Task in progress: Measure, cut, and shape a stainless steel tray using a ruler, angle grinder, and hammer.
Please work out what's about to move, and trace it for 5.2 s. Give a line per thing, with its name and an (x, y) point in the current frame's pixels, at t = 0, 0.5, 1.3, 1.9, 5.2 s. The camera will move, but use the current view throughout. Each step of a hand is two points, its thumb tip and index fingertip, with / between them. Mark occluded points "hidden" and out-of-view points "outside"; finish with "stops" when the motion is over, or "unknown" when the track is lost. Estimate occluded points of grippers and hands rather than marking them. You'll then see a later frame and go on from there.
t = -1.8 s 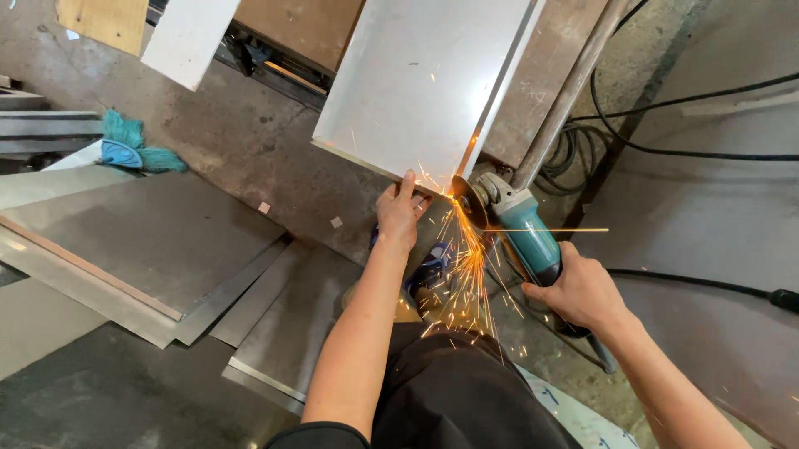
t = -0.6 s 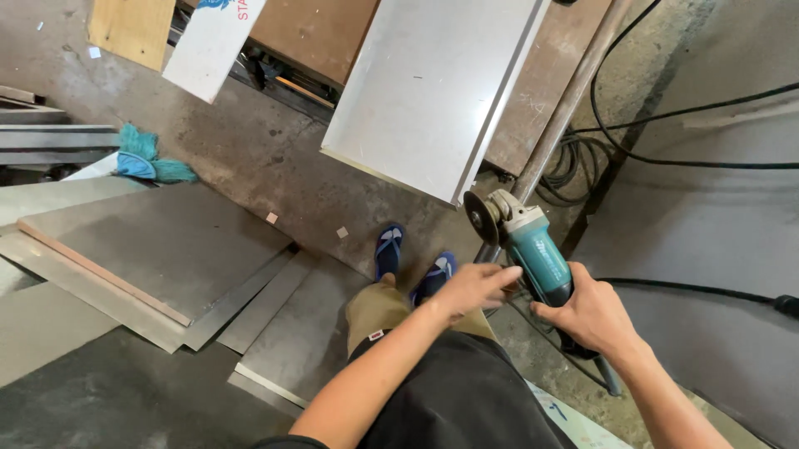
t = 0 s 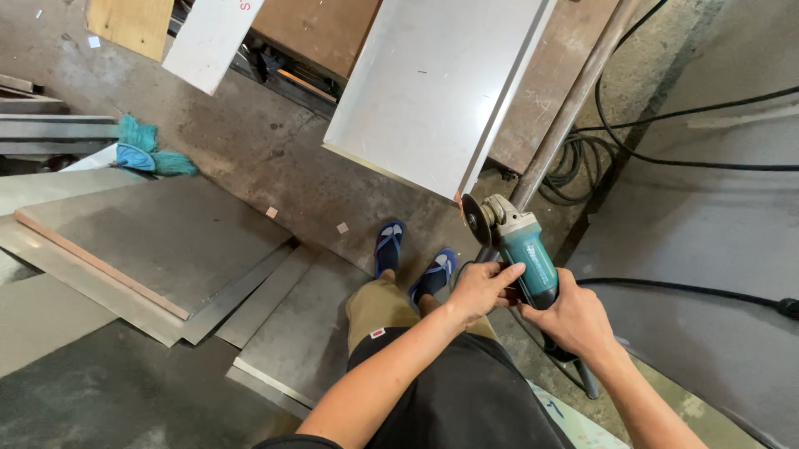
teal angle grinder: (524, 256) (527, 257) (526, 264) (546, 286) hidden
left hand: (518, 267)/(520, 279) (518, 267)/(520, 279) (520, 277)/(520, 287) (532, 296)/(524, 302) (370, 65)/(341, 54)
right hand: (522, 307)/(555, 275) (521, 308)/(554, 279) (520, 317)/(553, 288) (522, 334)/(552, 312) (460, 356)/(463, 353)

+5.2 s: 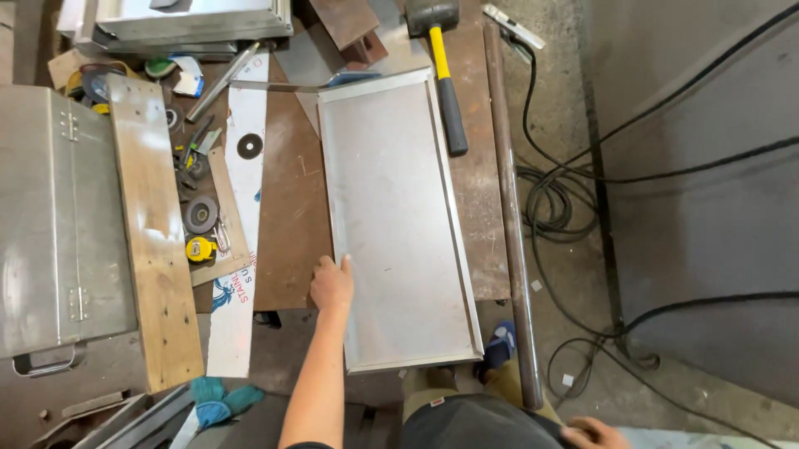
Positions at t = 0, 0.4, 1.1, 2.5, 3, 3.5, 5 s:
stainless steel tray: (396, 224) (412, 250) (416, 262) (429, 260) (423, 255) (411, 283) (409, 291)
rubber mallet with yellow and black handle: (441, 62) (441, 62) (441, 62) (631, 406) (643, 381) (680, 343) (610, 297)
left hand: (350, 258)/(329, 263) (362, 284)/(342, 285) (431, 283)/(421, 286) (476, 243)/(473, 239) (345, 321)/(336, 313) (508, 294)/(501, 241) (524, 289)/(511, 243)
right hand: (556, 424)/(561, 415) (511, 416)/(504, 403) (547, 232)/(563, 220) (601, 443)/outside (609, 418)/(607, 442) (623, 374)/(626, 393) (581, 344)/(587, 354)

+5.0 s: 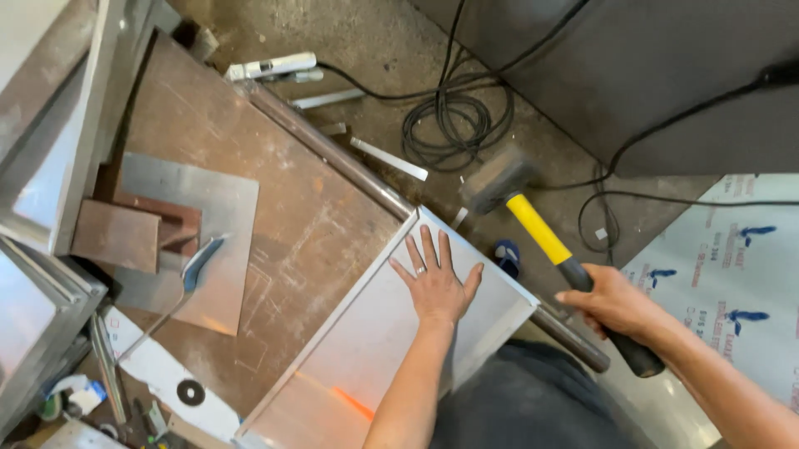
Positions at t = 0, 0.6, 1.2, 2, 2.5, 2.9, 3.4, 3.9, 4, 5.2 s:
stainless steel tray: (385, 355) (385, 355) (372, 361) (383, 361) (379, 361) (374, 371) (369, 362) (372, 366) (371, 368) (366, 363)
rubber mallet with yellow and black handle: (549, 243) (579, 230) (563, 334) (577, 286) (546, 277) (543, 332) (512, 322) (516, 308) (521, 302) (567, 353)
left hand: (480, 267)/(439, 232) (480, 276)/(440, 242) (465, 276)/(427, 243) (457, 279)/(420, 248) (455, 282)/(420, 257) (452, 285)/(418, 259) (448, 290)/(414, 259) stops
right hand: (559, 294)/(573, 294) (576, 299)/(590, 288) (578, 376)/(587, 370) (575, 337)/(582, 334) (547, 332)/(561, 329) (543, 362)/(559, 353) (514, 354)/(526, 355) (521, 336)/(530, 342) (523, 336)/(533, 342) (558, 386)/(572, 399)

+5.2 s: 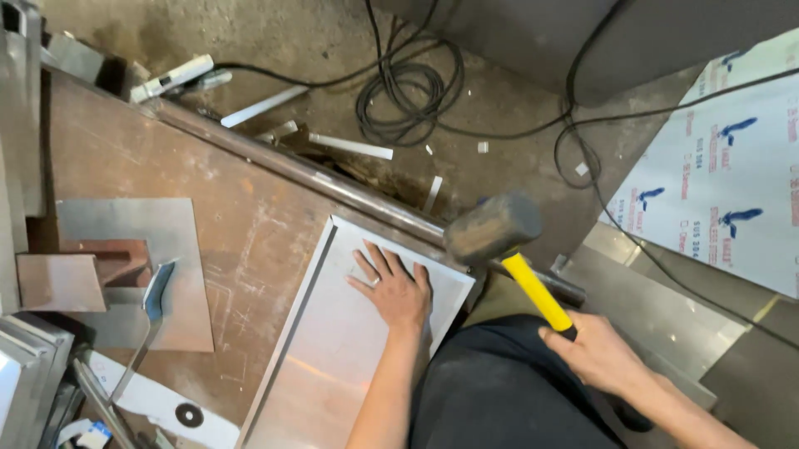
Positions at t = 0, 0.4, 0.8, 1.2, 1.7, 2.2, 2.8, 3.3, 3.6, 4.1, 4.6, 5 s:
stainless steel tray: (350, 352) (353, 346) (366, 344) (361, 338) (353, 336) (329, 311) (327, 309) (344, 312) (337, 335) (327, 340) (327, 340) (321, 311)
rubber mallet with yellow and black handle: (543, 299) (501, 237) (431, 205) (378, 155) (288, 143) (288, 125) stops
bent flat steel bar with blue handle: (145, 337) (145, 337) (145, 337) (145, 337) (145, 337) (145, 337) (145, 337) (145, 337) (145, 337) (161, 341) (361, 354) (371, 255)
left hand: (416, 263)/(380, 246) (422, 253)/(389, 238) (429, 248)/(396, 231) (435, 243)/(397, 216) (425, 238)/(391, 215) (434, 243)/(429, 246) (438, 230)/(440, 245) (447, 274)/(425, 281) (213, 265)/(194, 263) (217, 302)/(214, 292) (422, 326)/(420, 308) (393, 244)/(362, 237)
right hand: (542, 335)/(561, 345) (501, 276)/(520, 286) (445, 247)/(463, 251) (404, 182)/(428, 172) (333, 145)/(317, 122) (517, 192)/(516, 185) (495, 215)/(493, 210) (360, 168)/(348, 150) (326, 240)/(324, 229) (407, 224)/(413, 212) (479, 309)/(485, 297) (471, 229)/(495, 214)

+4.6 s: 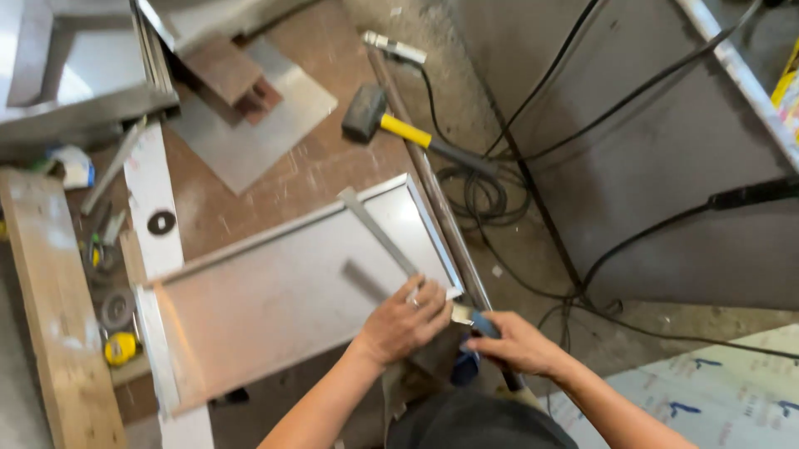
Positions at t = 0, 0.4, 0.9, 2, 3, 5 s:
stainless steel tray: (300, 297) (314, 271) (319, 272) (310, 271) (310, 273) (316, 254)
bent flat steel bar with blue handle: (418, 274) (490, 204) (488, 208) (505, 295) (497, 313) (382, 163)
left hand: (432, 315)/(445, 297) (422, 258)/(400, 237) (424, 261)/(406, 238) (419, 259)/(404, 236) (416, 258)/(396, 235) (497, 351)/(483, 345)
right hand: (471, 342)/(475, 340) (519, 268)/(533, 276) (516, 267)/(538, 276) (547, 340)/(578, 346) (529, 353)/(545, 385) outside

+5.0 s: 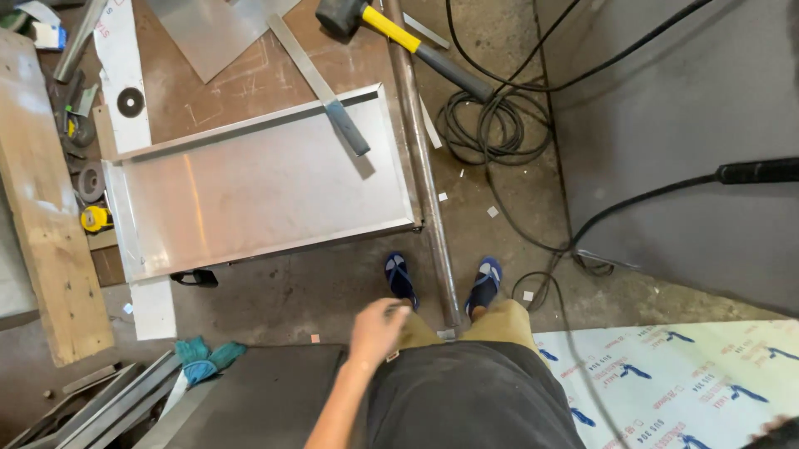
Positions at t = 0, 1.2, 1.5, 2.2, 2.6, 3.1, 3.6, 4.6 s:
left hand: (405, 309)/(398, 301) (475, 237)/(490, 244) (471, 236)/(489, 245) (467, 237)/(492, 243) (386, 246)/(402, 260) (355, 222)/(368, 242) (356, 222)/(369, 240) (361, 221)/(373, 239)
right hand: (761, 352)/(763, 346) (487, 295)/(520, 266) (489, 294)/(519, 263) (489, 291)/(519, 262) (491, 293)/(522, 264) (490, 295)/(519, 268) (489, 292)/(516, 266) (476, 284)/(511, 255)

